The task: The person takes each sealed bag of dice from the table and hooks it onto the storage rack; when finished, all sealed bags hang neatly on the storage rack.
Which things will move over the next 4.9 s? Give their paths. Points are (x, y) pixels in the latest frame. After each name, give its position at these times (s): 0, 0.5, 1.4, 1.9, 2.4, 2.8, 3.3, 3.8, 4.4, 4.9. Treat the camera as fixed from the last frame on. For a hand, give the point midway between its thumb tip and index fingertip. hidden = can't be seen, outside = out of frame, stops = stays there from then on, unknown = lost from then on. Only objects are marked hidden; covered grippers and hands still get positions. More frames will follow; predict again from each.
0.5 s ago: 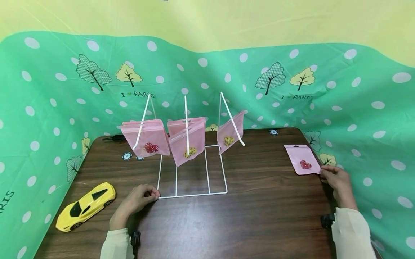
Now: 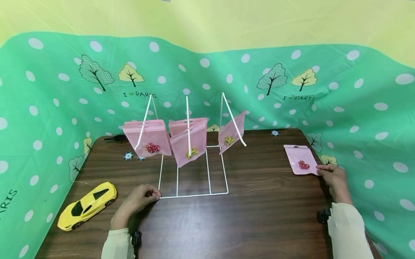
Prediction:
pink sealed bag of red dice: (302, 160) (301, 159) (288, 142) (279, 152) (255, 169) (246, 169) (242, 170) (241, 169) (238, 165) (232, 136)
right hand: (325, 171) (325, 168) (315, 157) (307, 171) (286, 186) (275, 185) (268, 181) (267, 179) (262, 172) unknown

